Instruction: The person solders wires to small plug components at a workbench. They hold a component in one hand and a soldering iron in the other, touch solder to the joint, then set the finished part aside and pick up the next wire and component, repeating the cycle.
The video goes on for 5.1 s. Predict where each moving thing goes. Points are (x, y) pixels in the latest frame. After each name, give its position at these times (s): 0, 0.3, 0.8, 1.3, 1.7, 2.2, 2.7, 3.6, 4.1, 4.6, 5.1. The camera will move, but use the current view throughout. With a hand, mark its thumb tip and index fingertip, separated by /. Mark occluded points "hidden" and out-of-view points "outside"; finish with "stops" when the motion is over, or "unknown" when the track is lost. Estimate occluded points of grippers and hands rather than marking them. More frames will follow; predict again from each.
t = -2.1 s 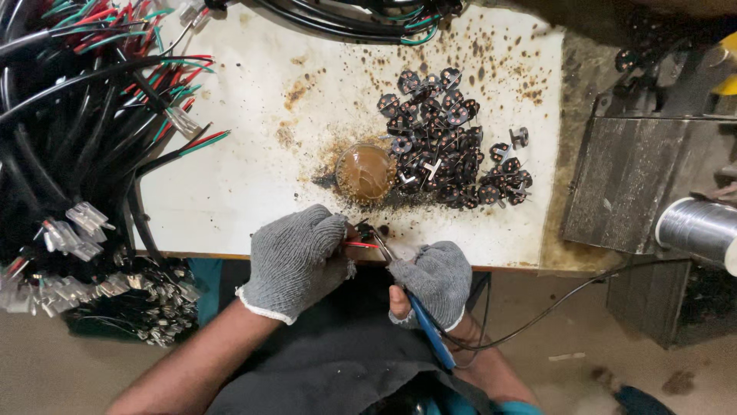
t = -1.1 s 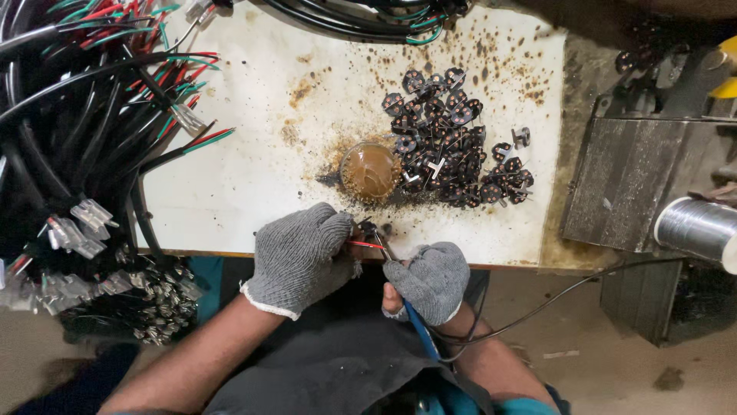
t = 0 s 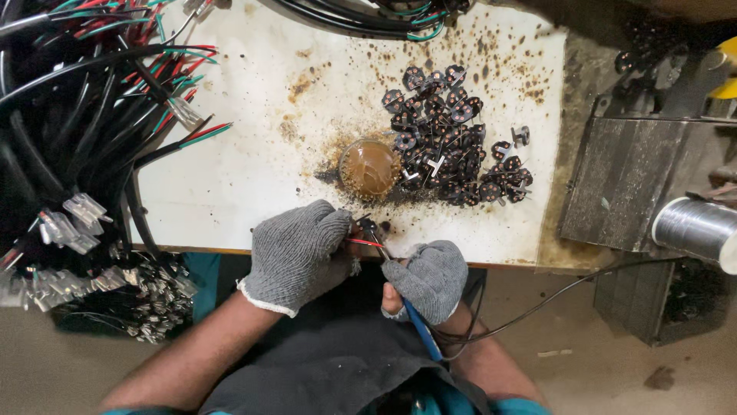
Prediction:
blue-handled soldering iron: (410, 307) (424, 292) (434, 257) (414, 257) (417, 249) (426, 252) (439, 270) (443, 271) (449, 258) (445, 258) (442, 261)
black cable with red and green wires: (350, 240) (351, 240) (351, 240) (353, 240) (352, 241) (359, 254) (366, 270) (369, 279) (310, 185) (314, 182) (316, 184)
small round black plug component: (366, 225) (366, 227) (366, 228) (362, 226) (361, 225) (365, 231) (375, 235) (364, 221) (319, 134) (327, 134) (328, 135)
left hand: (349, 246)/(346, 232) (353, 257)/(343, 237) (352, 247)/(345, 237) (355, 247)/(345, 235) (351, 260)/(343, 236) (353, 255)/(354, 256) (361, 279)/(356, 275) (365, 290)/(361, 276) (330, 192)/(318, 190) (334, 190)/(323, 187) (337, 190)/(325, 189)
right hand: (389, 285)/(386, 269) (394, 275)/(404, 258) (394, 250)/(416, 227) (377, 243)/(375, 228) (379, 239)/(378, 229) (385, 243)/(388, 228) (377, 275)/(383, 262) (383, 280)/(393, 274) (397, 234)/(423, 232) (395, 232)/(401, 228) (395, 233)/(403, 227)

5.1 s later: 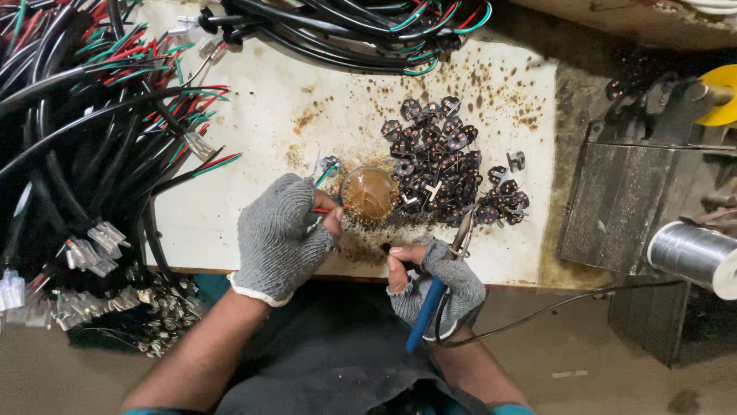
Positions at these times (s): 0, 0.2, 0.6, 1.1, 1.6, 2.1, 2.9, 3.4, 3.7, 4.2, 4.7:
blue-handled soldering iron: (439, 284) (439, 284) (430, 295) (398, 284) (401, 278) (400, 277) (398, 320) stops
black cable with red and green wires: (318, 210) (318, 211) (322, 292) (351, 266) (353, 253) (351, 251) (347, 244) stops
small round black plug component: (329, 165) (329, 166) (361, 267) (364, 268) (362, 251) (361, 250) stops
left hand: (338, 216)/(326, 215) (339, 216)/(328, 215) (338, 318)/(332, 310) (343, 292)/(334, 279) (342, 276)/(343, 258) (351, 262)/(347, 257) stops
right hand: (394, 256)/(401, 250) (395, 256)/(400, 251) (367, 287)/(381, 258) (372, 270)/(370, 257) (371, 263)/(377, 251) (360, 263)/(373, 248) (377, 301)/(376, 289) (378, 304)/(376, 291) stops

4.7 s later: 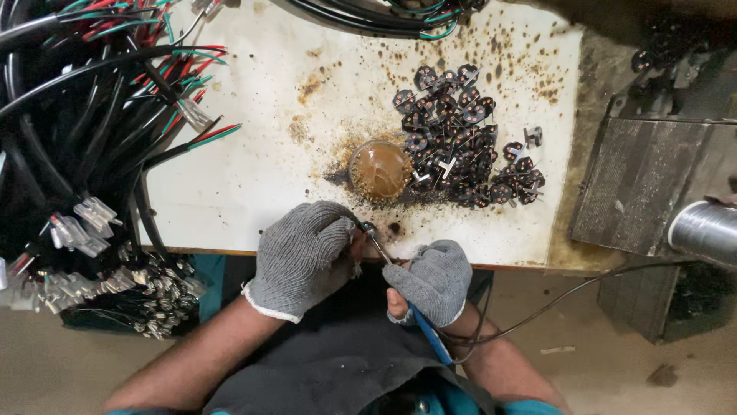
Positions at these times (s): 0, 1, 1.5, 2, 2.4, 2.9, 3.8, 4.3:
blue-handled soldering iron: (410, 302) (430, 292) (431, 272) (420, 263) (408, 276) (413, 267) (406, 275) (402, 279)
left hand: (359, 238)/(351, 237) (359, 244)/(349, 246) (362, 245)/(350, 244) (355, 243)/(349, 240) (353, 254)/(349, 240) stops
right hand: (390, 288)/(385, 273) (399, 293)/(409, 268) (390, 259)/(390, 249) (383, 245)/(382, 239) (382, 247)/(376, 237) (383, 245)/(378, 237) (380, 245)/(379, 238) (390, 264)/(371, 235)

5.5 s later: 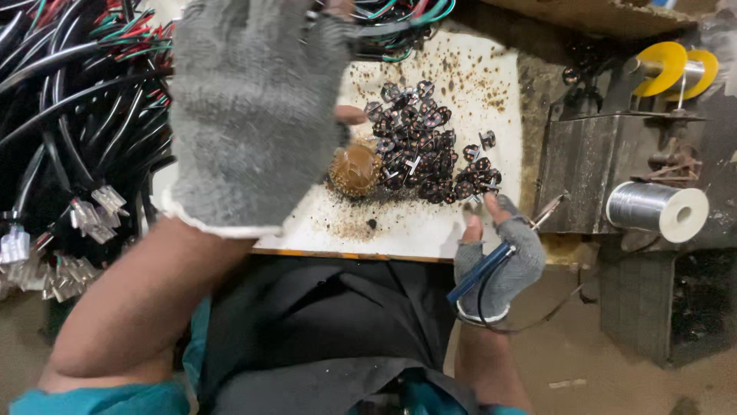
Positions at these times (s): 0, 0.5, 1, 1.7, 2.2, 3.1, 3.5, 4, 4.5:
blue-handled soldering iron: (502, 252) (484, 257) (411, 271) (388, 249) (409, 245) (386, 243) (413, 259) (426, 275) (412, 286)
small round black plug component: (488, 194) (439, 224) (356, 254) (346, 221) (358, 228) (350, 226) stops
black cable with red and green wires: (144, 210) (144, 210) (144, 210) (144, 210) (144, 210) (157, 219) (254, 295) (316, 295) (329, 262)
left hand: (381, 111)/outside (341, 275)/(347, 251) (338, 259)/(342, 243) (332, 248)/(350, 228) (335, 276)/(353, 237) (174, 222)/(146, 185) (230, 309)/(253, 271) (289, 322)/(307, 290) (343, 270)/(331, 262)
right hand: (474, 213)/(491, 203) (443, 221)/(490, 226) (366, 257)/(371, 246) (365, 235)/(357, 221) (364, 234)/(399, 224) (345, 231)/(370, 228) (354, 259)/(371, 241) (368, 276)/(369, 273) (374, 268)/(380, 252)

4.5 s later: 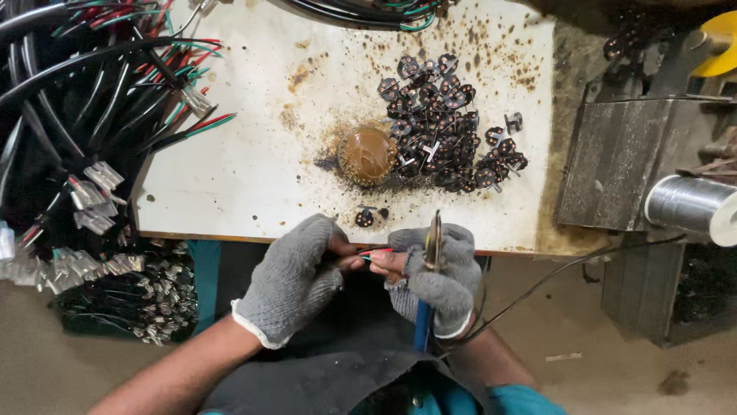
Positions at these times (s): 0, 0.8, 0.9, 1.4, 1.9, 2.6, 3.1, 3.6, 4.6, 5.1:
blue-handled soldering iron: (428, 286) (446, 252) (449, 252) (441, 251) (428, 236) (404, 237) (418, 269) (412, 278) (411, 286) (402, 292)
black cable with red and green wires: (340, 258) (347, 246) (340, 250) (336, 259) (297, 175) (303, 225) (343, 225) (347, 222) stops
left hand: (354, 267)/(342, 258) (348, 270)/(352, 249) (352, 263)/(352, 237) (358, 273)/(353, 255) (330, 178)/(317, 173) (328, 227)/(325, 218) (346, 237)/(343, 225) (352, 228)/(342, 221) (346, 232)/(349, 215) (357, 234)/(350, 214)
right hand: (388, 265)/(394, 248) (383, 251)/(409, 235) (389, 255)/(428, 226) (382, 258)/(411, 235) (383, 216)/(394, 217) (361, 227)/(379, 217) (391, 273)/(400, 243) (393, 268)/(390, 252) (389, 274)/(387, 261) (384, 286)/(381, 261)

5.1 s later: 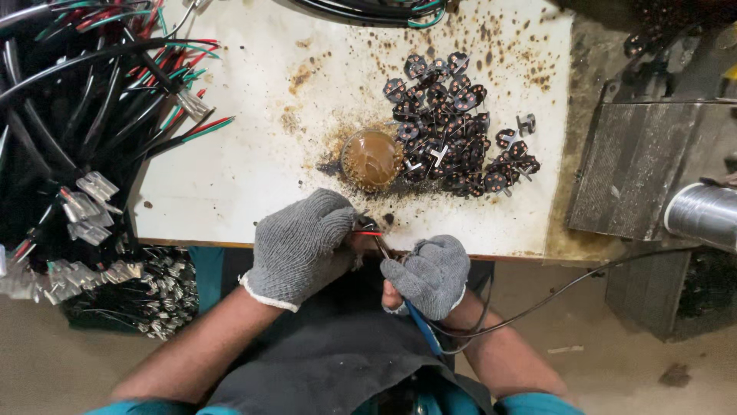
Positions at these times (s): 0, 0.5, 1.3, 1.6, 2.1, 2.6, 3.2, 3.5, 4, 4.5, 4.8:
blue-handled soldering iron: (408, 300) (411, 298) (410, 256) (432, 255) (416, 283) (419, 286) (436, 250) (441, 251) (437, 257) (436, 259) (442, 265)
small round black plug component: (367, 224) (367, 224) (362, 223) (366, 225) (365, 222) (366, 222) (371, 224) (365, 218) (367, 218) (348, 209) (306, 153)
black cable with red and green wires: (355, 233) (353, 235) (355, 235) (355, 236) (355, 234) (355, 234) (359, 251) (359, 248) (357, 249) (354, 255) (311, 212)
left hand: (361, 243)/(354, 224) (355, 244)/(352, 225) (356, 247)/(355, 224) (357, 243)/(354, 224) (354, 250)/(350, 227) (353, 244)/(351, 224) (359, 256)/(357, 252) (362, 252)/(361, 259) (362, 256)/(358, 249) (359, 267)/(354, 257) (341, 212)/(324, 215)
right hand: (389, 293)/(386, 268) (387, 282)/(389, 269) (380, 237)/(378, 226) (384, 250)/(393, 233) (389, 265)/(390, 247) (392, 270)/(396, 259) (374, 258)/(397, 244) (380, 255)/(397, 248) (371, 259)/(388, 247) (377, 263)/(390, 256) (391, 235)/(403, 235)

